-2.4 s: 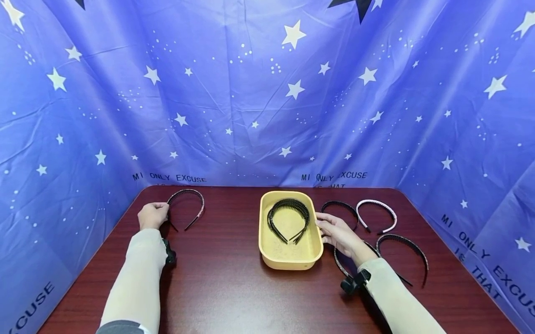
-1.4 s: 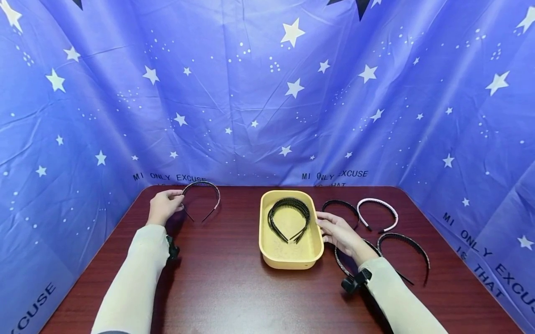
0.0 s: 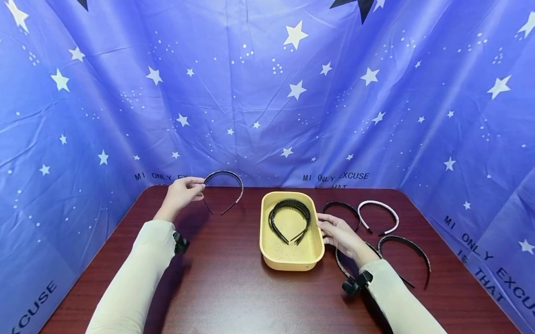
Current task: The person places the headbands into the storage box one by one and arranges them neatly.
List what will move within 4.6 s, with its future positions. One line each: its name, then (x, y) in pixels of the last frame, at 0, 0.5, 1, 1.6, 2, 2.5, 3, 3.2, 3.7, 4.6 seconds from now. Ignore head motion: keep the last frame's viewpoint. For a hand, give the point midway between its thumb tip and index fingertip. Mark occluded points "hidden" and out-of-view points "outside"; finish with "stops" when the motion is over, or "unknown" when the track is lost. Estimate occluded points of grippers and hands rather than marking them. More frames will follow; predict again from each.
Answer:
thin black toothed headband with beads: (223, 190) (243, 193) (262, 196) (276, 202) (283, 208) (289, 211) (293, 214) (293, 215) (292, 216) (291, 219)
left hand: (207, 184) (227, 184) (246, 189) (261, 194) (270, 198) (275, 202) (279, 205) stops

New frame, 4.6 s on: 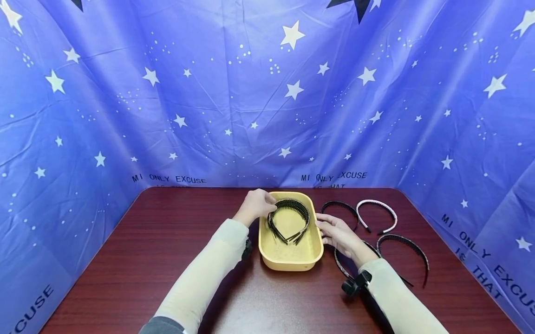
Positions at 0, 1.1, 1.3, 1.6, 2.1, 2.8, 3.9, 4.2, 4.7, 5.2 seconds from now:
left hand: (279, 206) (268, 198) (265, 202) (263, 209) (264, 218) stops
right hand: (319, 220) (319, 220) (319, 220) (319, 220) (319, 220) (323, 221) (356, 228) (362, 232) (365, 237) (363, 243)

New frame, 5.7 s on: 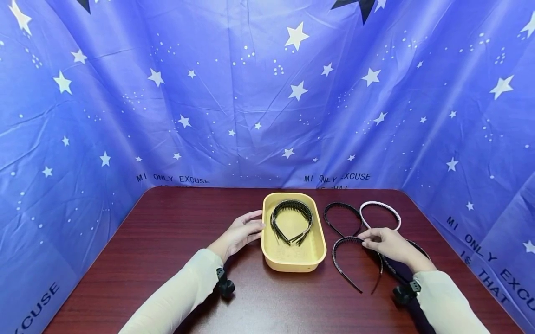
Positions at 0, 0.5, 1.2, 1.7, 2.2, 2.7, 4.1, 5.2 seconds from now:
black toothed headband with silver beads: (358, 261) (358, 258) (352, 245) (339, 231) (324, 226) (313, 226) (295, 239) (293, 239)
right hand: (365, 243) (367, 239) (365, 226) (354, 216) (342, 212) (331, 211) (310, 221) (311, 222)

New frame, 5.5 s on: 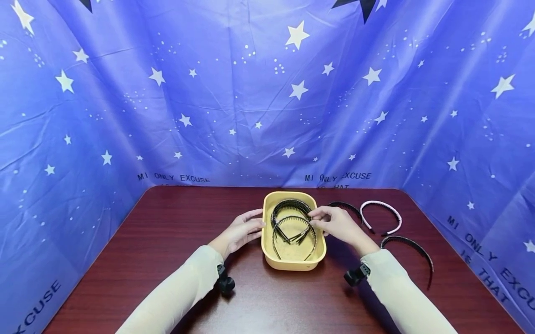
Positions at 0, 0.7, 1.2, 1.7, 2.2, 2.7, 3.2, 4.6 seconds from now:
right hand: (315, 221) (334, 219) (357, 219) (384, 224) (404, 232) (413, 238) (418, 242) (419, 250)

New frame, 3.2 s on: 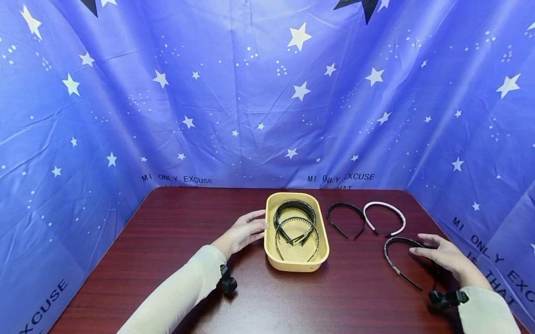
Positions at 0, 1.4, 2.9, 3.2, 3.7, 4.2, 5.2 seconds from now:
dark toothed headband with bronze beads: (410, 261) (410, 262) (405, 256) (400, 250) (392, 239) (380, 231) (349, 215)
right hand: (422, 243) (424, 251) (424, 245) (421, 241) (414, 230) (404, 223) (376, 206)

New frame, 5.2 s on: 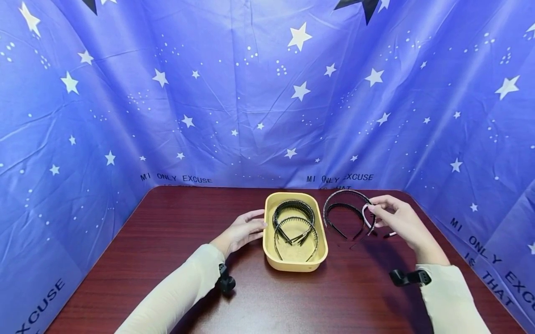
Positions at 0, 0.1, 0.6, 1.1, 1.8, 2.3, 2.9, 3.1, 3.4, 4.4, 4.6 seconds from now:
dark toothed headband with bronze beads: (349, 215) (346, 214) (338, 212) (327, 214) (308, 227) (301, 232) (298, 235) stops
right hand: (375, 206) (372, 205) (363, 203) (352, 203) (329, 213) (323, 219) (319, 223) stops

